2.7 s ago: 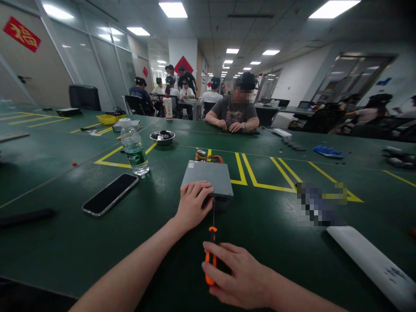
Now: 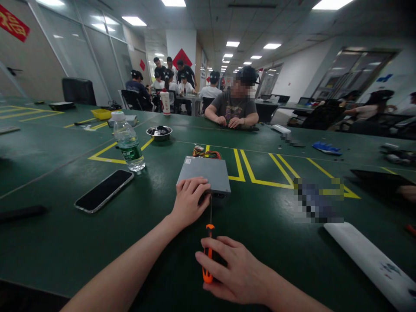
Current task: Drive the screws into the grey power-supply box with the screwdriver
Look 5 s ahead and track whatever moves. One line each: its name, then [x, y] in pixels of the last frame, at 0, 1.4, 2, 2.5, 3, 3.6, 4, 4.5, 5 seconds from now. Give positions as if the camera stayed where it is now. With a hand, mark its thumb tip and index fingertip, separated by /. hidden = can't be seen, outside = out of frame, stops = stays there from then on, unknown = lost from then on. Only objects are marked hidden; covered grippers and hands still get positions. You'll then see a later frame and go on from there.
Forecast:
orange and black screwdriver: [209, 237] [232, 240] [229, 239] [229, 240] [230, 239] [234, 239] stops
left hand: [207, 195]/[210, 188] [207, 195]/[210, 187] [199, 201]/[204, 207] [201, 200]/[200, 211] [208, 199]/[214, 198] [199, 199]/[201, 212] [201, 195]/[209, 185] [206, 196]/[209, 188] [207, 196]/[209, 189]
right hand: [205, 288]/[200, 258] [236, 286]/[230, 264] [230, 289]/[222, 259] [229, 286]/[221, 260] [231, 282]/[222, 262] [238, 280]/[225, 260] [235, 263]/[229, 260] [229, 265]/[232, 256] [232, 261]/[233, 261]

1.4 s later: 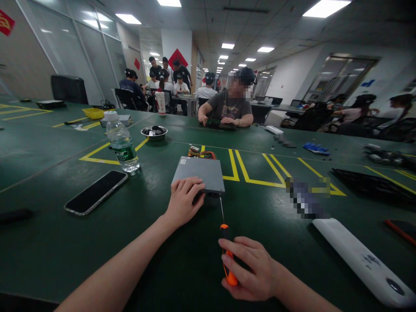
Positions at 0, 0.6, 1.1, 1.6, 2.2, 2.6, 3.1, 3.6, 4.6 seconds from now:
left hand: [202, 195]/[205, 187] [194, 201]/[198, 207] [195, 200]/[195, 210] [202, 198]/[208, 198] [193, 199]/[195, 211] [195, 195]/[204, 185] [200, 195]/[204, 188] stops
right hand: [229, 282]/[223, 261] [223, 286]/[216, 257] [222, 282]/[215, 257] [224, 278]/[215, 259] [231, 276]/[218, 257] [228, 260]/[222, 257] [222, 262]/[225, 253] [226, 258]/[226, 258] [222, 277]/[220, 255]

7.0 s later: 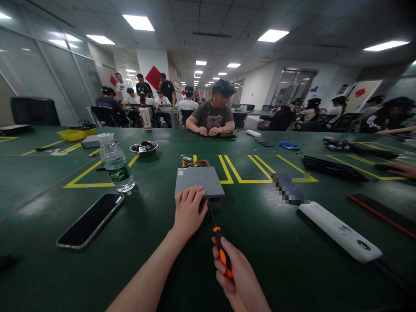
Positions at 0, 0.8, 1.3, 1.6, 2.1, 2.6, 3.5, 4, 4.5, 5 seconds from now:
orange and black screwdriver: [219, 239] [218, 239] [215, 239] [216, 239] [219, 240] [225, 239] [245, 235] stops
right hand: [222, 236]/[216, 241] [222, 238]/[214, 241] [220, 238]/[209, 240] [217, 236]/[212, 239] [221, 233]/[213, 241] [228, 233]/[219, 242] [247, 234]/[243, 242] stops

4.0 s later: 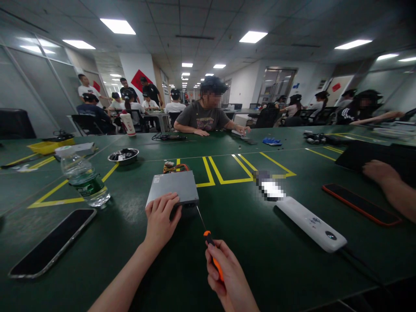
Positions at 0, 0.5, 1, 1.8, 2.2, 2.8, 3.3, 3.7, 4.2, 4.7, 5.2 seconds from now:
orange and black screwdriver: [210, 241] [210, 242] [209, 240] [210, 239] [213, 238] [214, 235] [216, 236] [215, 236] [217, 228] [218, 224] [218, 225]
right hand: [209, 242]/[208, 248] [209, 242]/[210, 249] [207, 242]/[208, 248] [212, 252]/[211, 237] [216, 252]/[212, 237] [216, 248]/[211, 235] [220, 250]/[213, 237] [223, 249]/[214, 236] [225, 239]/[215, 229] [227, 235]/[217, 225] [227, 238]/[218, 228]

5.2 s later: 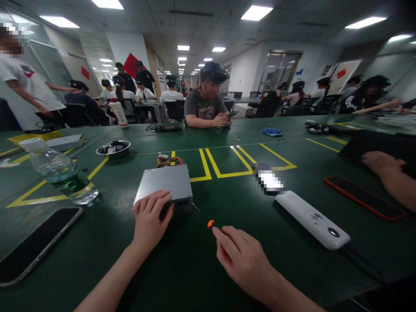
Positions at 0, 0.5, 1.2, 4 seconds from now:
right hand: [222, 242]/[213, 230] [223, 242]/[213, 230] [218, 247]/[210, 243] [250, 206]/[261, 179]

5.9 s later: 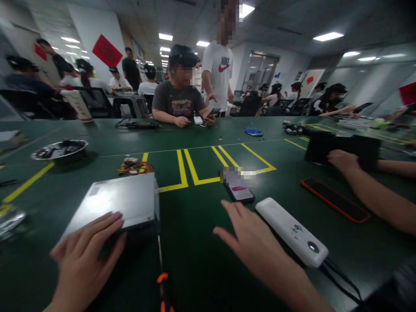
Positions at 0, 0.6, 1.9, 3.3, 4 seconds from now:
orange and black screwdriver: [163, 286] outside [148, 293] [154, 292] [146, 307]
right hand: [216, 230]/[221, 203] outside/[145, 310] outside/[144, 288] outside/[151, 296] outside/[150, 304]

